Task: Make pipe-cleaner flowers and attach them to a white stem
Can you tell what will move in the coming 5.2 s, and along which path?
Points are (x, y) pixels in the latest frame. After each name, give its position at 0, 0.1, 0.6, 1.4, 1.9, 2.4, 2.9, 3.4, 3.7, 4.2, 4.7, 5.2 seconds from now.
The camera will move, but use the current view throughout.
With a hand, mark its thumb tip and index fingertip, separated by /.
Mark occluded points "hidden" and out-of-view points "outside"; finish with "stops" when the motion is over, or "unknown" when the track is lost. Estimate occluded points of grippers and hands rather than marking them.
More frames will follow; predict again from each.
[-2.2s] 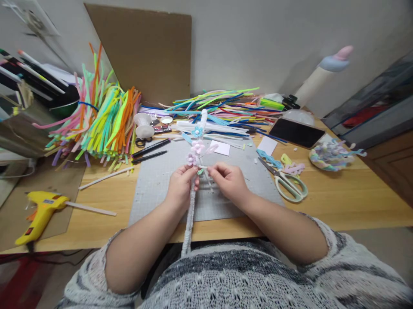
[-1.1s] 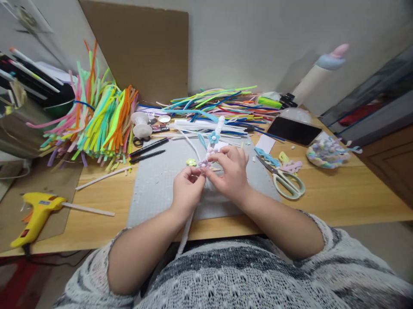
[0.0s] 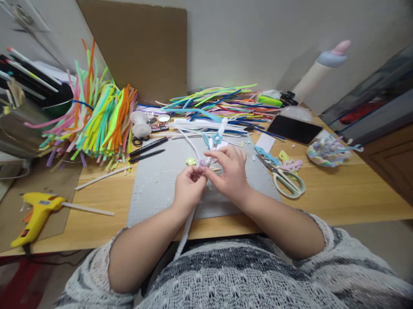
white stem with blue and pink flowers: (202, 176) (203, 176) (206, 178) (161, 172) (166, 166) (183, 171) (187, 171) stops
left hand: (210, 172)/(205, 175) (209, 173)/(205, 176) (215, 175)/(210, 176) (163, 150)/(161, 153) (171, 153)/(167, 153) (189, 159)/(185, 160) (194, 162)/(190, 162) stops
right hand: (204, 167)/(205, 157) (202, 168)/(202, 159) (212, 161)/(216, 163) (204, 159)/(204, 159) (191, 166)/(193, 165) (195, 155)/(200, 156) (192, 159)/(198, 156) (191, 160)/(196, 159) (190, 160)/(197, 158) (190, 160)/(199, 157) (190, 160)/(198, 158) (189, 163)/(196, 162)

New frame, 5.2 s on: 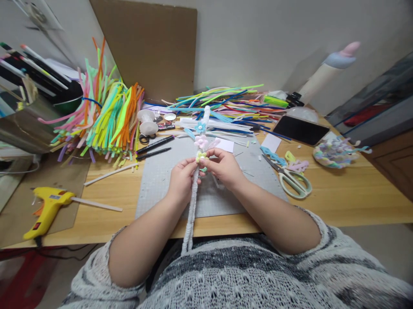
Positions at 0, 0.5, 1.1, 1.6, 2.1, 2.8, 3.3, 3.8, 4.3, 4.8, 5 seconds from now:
white stem with blue and pink flowers: (196, 170) (195, 170) (192, 169) (194, 170) (208, 174) (222, 191) (210, 176) (236, 225) (207, 173) (197, 166) (194, 165)
yellow pipe-cleaner flower: (201, 157) (200, 157) (244, 153) hidden hidden hidden hidden hidden hidden (246, 153) (243, 153)
left hand: (202, 161)/(199, 160) (201, 161)/(199, 160) (200, 159)/(196, 158) (204, 161)/(199, 160) (215, 175)/(211, 175) (228, 206)/(218, 204) (214, 182)/(208, 179) (236, 235)/(231, 231) (218, 178)/(211, 173) (206, 162)/(200, 161) (202, 162)/(197, 162)
right hand: (198, 161)/(204, 160) (198, 160)/(204, 159) (242, 149)/(246, 146) (214, 161)/(210, 162) (211, 177)/(223, 181) (228, 191)/(232, 189) (230, 200)/(235, 209) (227, 201)/(231, 200) (217, 183)/(220, 186) (245, 145)/(247, 145) (242, 155)/(243, 152)

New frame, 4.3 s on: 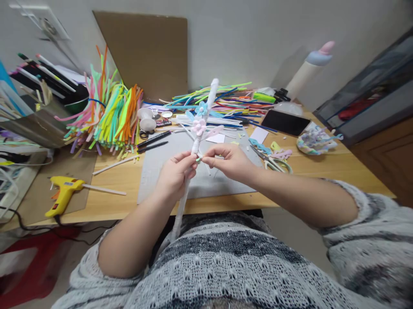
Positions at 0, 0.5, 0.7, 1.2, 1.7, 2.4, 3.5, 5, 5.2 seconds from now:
yellow pipe-cleaner flower: hidden (235, 144) (232, 145) (194, 143) stops
left hand: (202, 157)/(198, 155) (196, 149)/(192, 149) (193, 150)/(189, 151) (192, 151)/(188, 153) (191, 152)/(188, 153) (193, 152)/(190, 153) stops
right hand: (202, 161)/(205, 165) (234, 137)/(236, 137) (232, 146)/(233, 144) (190, 149)/(194, 144) (190, 148)/(192, 144) (191, 145)/(195, 140) (191, 145)/(197, 142) (194, 144)/(197, 147) (194, 144)/(196, 147)

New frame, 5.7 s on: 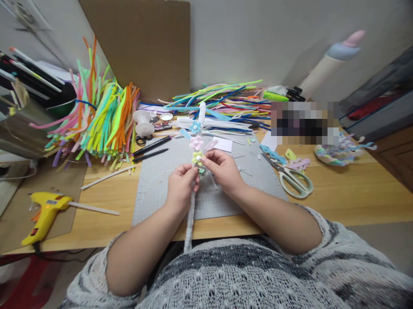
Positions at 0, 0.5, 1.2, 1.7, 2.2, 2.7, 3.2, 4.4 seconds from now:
white stem with blue and pink flowers: (195, 171) (190, 170) (206, 182) (227, 222) (244, 236) (214, 191) (211, 190) (199, 171)
yellow pipe-cleaner flower: (197, 159) (192, 154) (212, 159) (252, 224) (265, 241) (216, 166) (209, 167) (205, 156)
left hand: (201, 167)/(196, 168) (196, 165)/(192, 167) (213, 172)/(205, 174) (233, 223)/(237, 236) (251, 253)/(241, 247) (221, 188)/(218, 186) (217, 184)/(220, 180) (204, 168)/(199, 175)
right hand: (200, 158)/(203, 160) (201, 166)/(200, 170) (225, 188)/(221, 190) (237, 210)/(252, 217) (262, 243)/(249, 221) (228, 187)/(223, 190) (223, 190)/(213, 191) (231, 112)/(228, 117)

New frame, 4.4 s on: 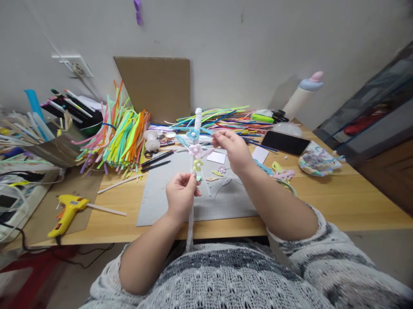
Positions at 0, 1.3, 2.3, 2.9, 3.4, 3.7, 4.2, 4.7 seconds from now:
white stem with blue and pink flowers: (193, 176) (198, 179) (168, 171) (177, 173) (189, 179) stops
yellow pipe-cleaner flower: (197, 165) (203, 169) (168, 154) (179, 157) (193, 164) stops
long white pipe cleaner: (204, 179) (204, 179) (198, 160) (208, 127) (235, 173) (227, 169) (226, 160) (225, 169)
left hand: (196, 173)/(193, 180) (206, 177)/(201, 184) (172, 160)/(172, 166) (182, 166)/(179, 172) (195, 173)/(192, 178) stops
right hand: (215, 133)/(214, 136) (208, 131)/(211, 133) (190, 151)/(192, 153) (213, 125)/(214, 128) (200, 176)/(199, 178) (200, 173)/(196, 175) (200, 170)/(201, 171) (195, 174)/(196, 175)

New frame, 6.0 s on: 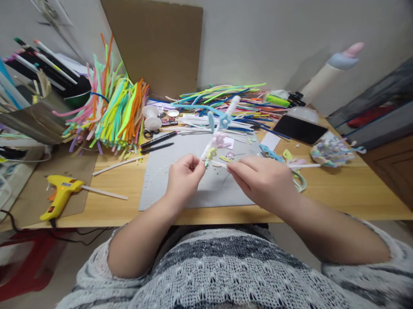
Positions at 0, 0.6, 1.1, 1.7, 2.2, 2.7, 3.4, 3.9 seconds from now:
white stem with blue and pink flowers: (202, 162) (237, 200) (218, 162) (215, 159) (220, 179) (233, 181) (228, 181) (218, 170)
yellow pipe-cleaner flower: (210, 154) (253, 211) (233, 151) (228, 146) (239, 160) (253, 178) (243, 190) (226, 154)
long white pipe cleaner: (258, 167) (272, 127) (252, 172) (256, 185) (323, 150) (291, 178) (319, 148) (263, 169)
left hand: (204, 162)/(201, 171) (227, 203)/(236, 200) (222, 167)/(218, 172) (222, 160)/(214, 164) (218, 176)/(215, 181) (239, 190)/(229, 193) (219, 185)/(221, 189) (224, 176)/(214, 180)
right hand: (233, 171)/(232, 172) (243, 155)/(244, 153) (233, 169)/(228, 170) (251, 188)/(240, 185) (258, 175)/(255, 181) (234, 172)/(230, 176) (252, 175)/(248, 184) (221, 171)/(221, 172)

